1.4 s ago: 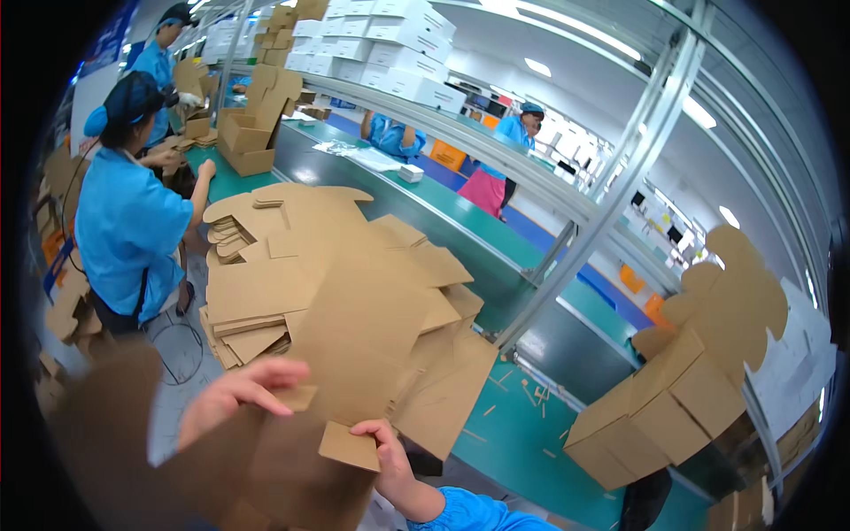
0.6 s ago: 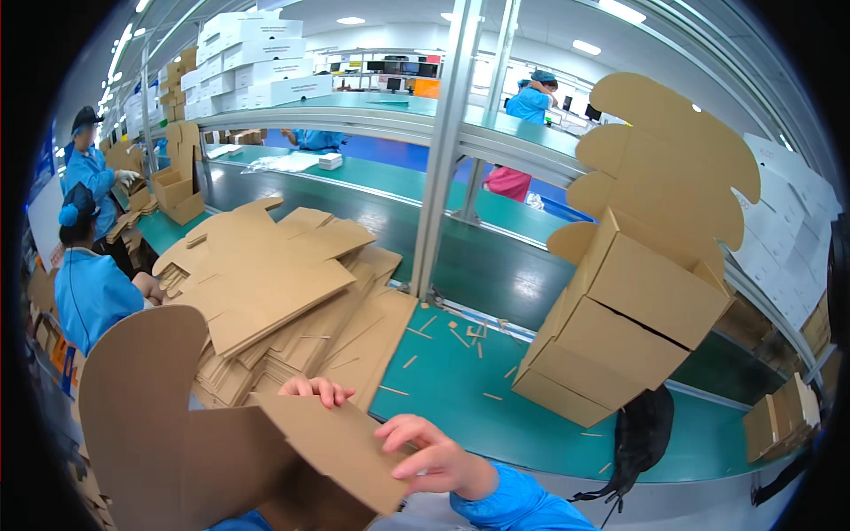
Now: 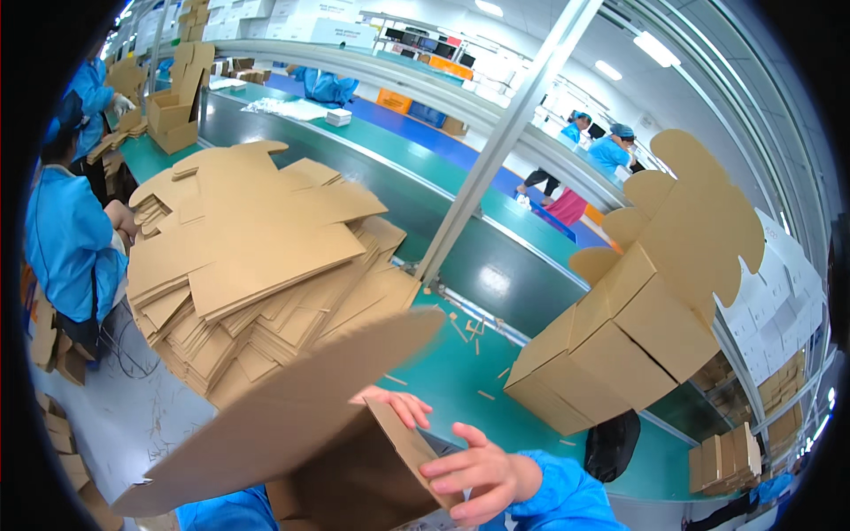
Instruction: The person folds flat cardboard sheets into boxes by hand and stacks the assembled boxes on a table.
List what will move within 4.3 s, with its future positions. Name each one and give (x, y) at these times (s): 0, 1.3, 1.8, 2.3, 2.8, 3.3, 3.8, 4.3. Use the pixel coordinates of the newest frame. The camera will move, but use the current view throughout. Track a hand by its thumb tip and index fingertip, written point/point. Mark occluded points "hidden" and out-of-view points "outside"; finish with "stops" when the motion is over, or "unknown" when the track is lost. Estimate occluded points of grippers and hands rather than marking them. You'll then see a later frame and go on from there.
brown cardboard box with open lid: (345, 458) (333, 510) (305, 422) (271, 474) (302, 463) (296, 473) (295, 446) (290, 449)
left hand: (381, 406)/(410, 428) (369, 424)/(379, 433) (291, 398)/(300, 394) outside outside/(266, 508) outside/(290, 523) unknown
right hand: (454, 512)/(451, 512) (420, 511)/(389, 499) (394, 498)/(353, 511) (361, 504)/(348, 505) (372, 495)/(351, 497) (374, 486)/(340, 492) (380, 505)/(337, 496) (379, 509)/(340, 498)

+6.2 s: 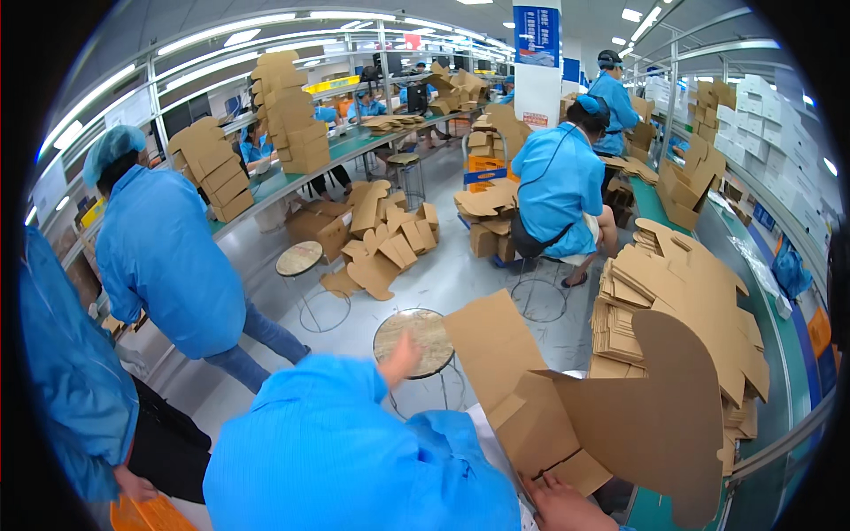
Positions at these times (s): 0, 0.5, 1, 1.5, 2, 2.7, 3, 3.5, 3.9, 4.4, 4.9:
brown cardboard box with open lid: (564, 425) (560, 423) (571, 421) (556, 421) (545, 436) (563, 426) (546, 413) (537, 420) (530, 434) (522, 429) (561, 435)
left hand: (416, 350)/(409, 332) (469, 390)/(467, 390) (464, 321)/(453, 297) (529, 302)/(555, 303) (537, 382)/(555, 369) (542, 408)/(563, 380) (516, 407)/(540, 384) (512, 414)/(522, 413) (517, 416)/(528, 413) (530, 230)/(521, 199) (524, 451)/(532, 443)
right hand: (539, 511)/(529, 481) (537, 515)/(526, 476) (530, 506)/(528, 464) (513, 520)/(501, 490) (519, 499)/(535, 454) (489, 480)/(513, 446) (503, 448)/(525, 425) (481, 437)/(483, 424) (489, 413)/(476, 413) (487, 420)/(473, 422) (550, 488)/(554, 460)

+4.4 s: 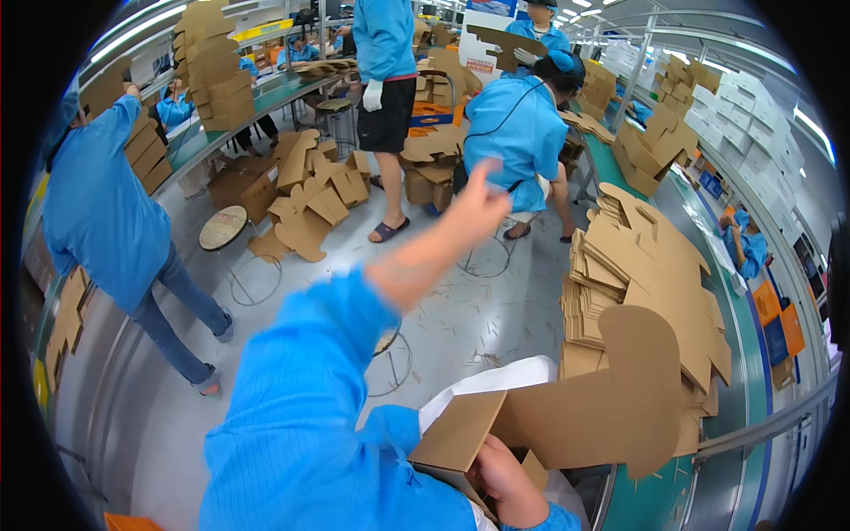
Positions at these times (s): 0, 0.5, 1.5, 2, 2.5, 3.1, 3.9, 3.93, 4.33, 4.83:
brown cardboard box with open lid: (505, 438) (548, 446) (555, 426) (561, 480) (658, 530) (669, 523) (673, 517) (673, 517) (662, 527) outside
left hand: (512, 210)/(501, 172) (512, 466)/(518, 455) (462, 368)/(457, 389) (534, 437)/(525, 438) (556, 462)/(561, 459) outside outside outside outside outside
right hand: (467, 430)/(450, 432) (540, 501)/(542, 472) outside/(632, 512) outside outside outside outside outside outside outside

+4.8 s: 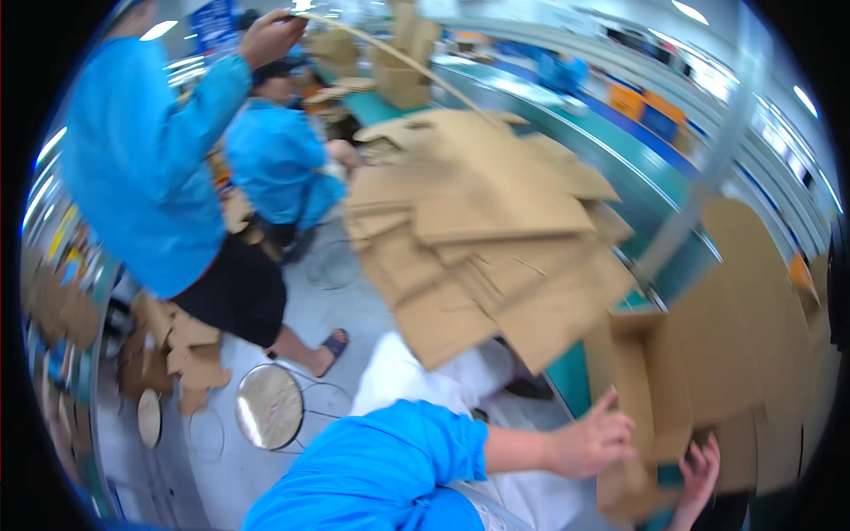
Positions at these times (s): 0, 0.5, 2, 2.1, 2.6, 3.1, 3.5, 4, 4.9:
brown cardboard box with open lid: (651, 385) (636, 371) (641, 374) (643, 377) (641, 377) (650, 378) (640, 372) (645, 389) hidden
left hand: (608, 457)/(630, 456) (559, 493)/(628, 456) (597, 419)/(604, 404) (598, 425)/(596, 417) (599, 445)/(595, 430) (601, 443)/(612, 433) (592, 439)/(600, 435) (571, 457)/(575, 433) (555, 424)/(553, 391)
right hand: (703, 487)/(710, 446) (689, 440)/(672, 439) (625, 444)/(651, 422) (628, 443)/(646, 429) (611, 481)/(646, 472) (588, 448)/(592, 426) (583, 450)/(590, 447) (571, 452)/(600, 416) unknown

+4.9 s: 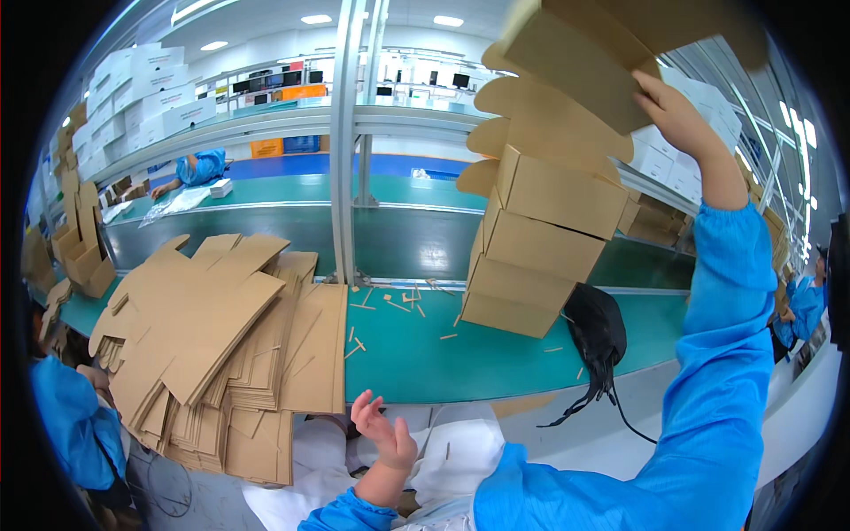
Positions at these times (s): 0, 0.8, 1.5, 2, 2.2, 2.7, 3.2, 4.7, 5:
brown cardboard box with open lid: (584, 60) (566, 135) (538, 131) (538, 131) hidden hidden hidden hidden hidden
flat die-cut cardboard sheet: (186, 305) (186, 305) (186, 305) (186, 305) (189, 314) (198, 357) (212, 378) (193, 389) (199, 382)
left hand: (398, 420)/(367, 406) (398, 420)/(367, 404) (364, 437)/(323, 430) unknown
right hand: (638, 97)/(630, 81) (613, 139)/(610, 118) (622, 220)/(620, 213) (256, 493)/(200, 479) (237, 375)/(212, 345) (248, 392)/(247, 367) (284, 447)/(271, 419) (284, 434)/(261, 409) (293, 410)/(295, 384)

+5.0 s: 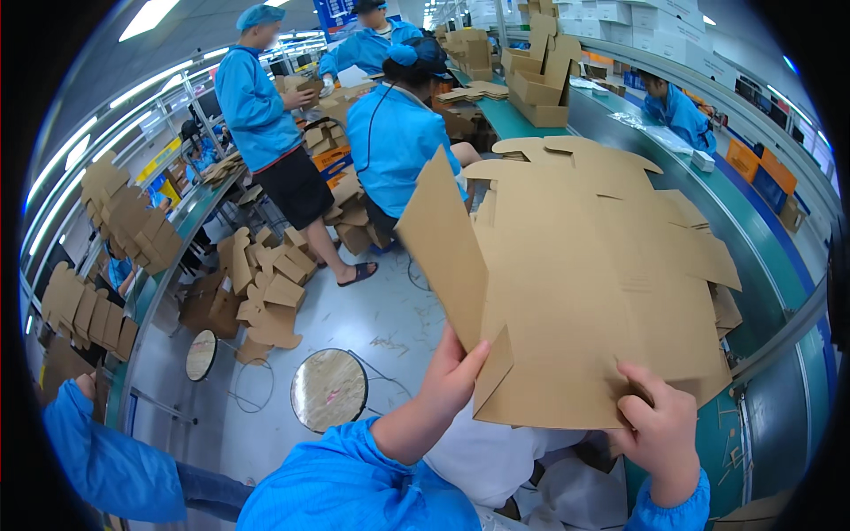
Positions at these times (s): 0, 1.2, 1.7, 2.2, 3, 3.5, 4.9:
flat die-cut cardboard sheet: (571, 279) (584, 253) (591, 269) (586, 272) (582, 292) (569, 272) (604, 374)
left hand: (484, 345)/(476, 308) (543, 378)/(515, 315) (537, 399)/(518, 328) (545, 401)/(530, 341) (468, 328)/(463, 309) (519, 317)/(526, 291) (510, 387)/(525, 364)
right hand: (608, 418)/(639, 411) (660, 345)/(665, 329) (697, 345)/(687, 332) (669, 376)/(704, 320) (725, 349)/(702, 325) (713, 347)/(702, 319) (661, 373)/(701, 304)

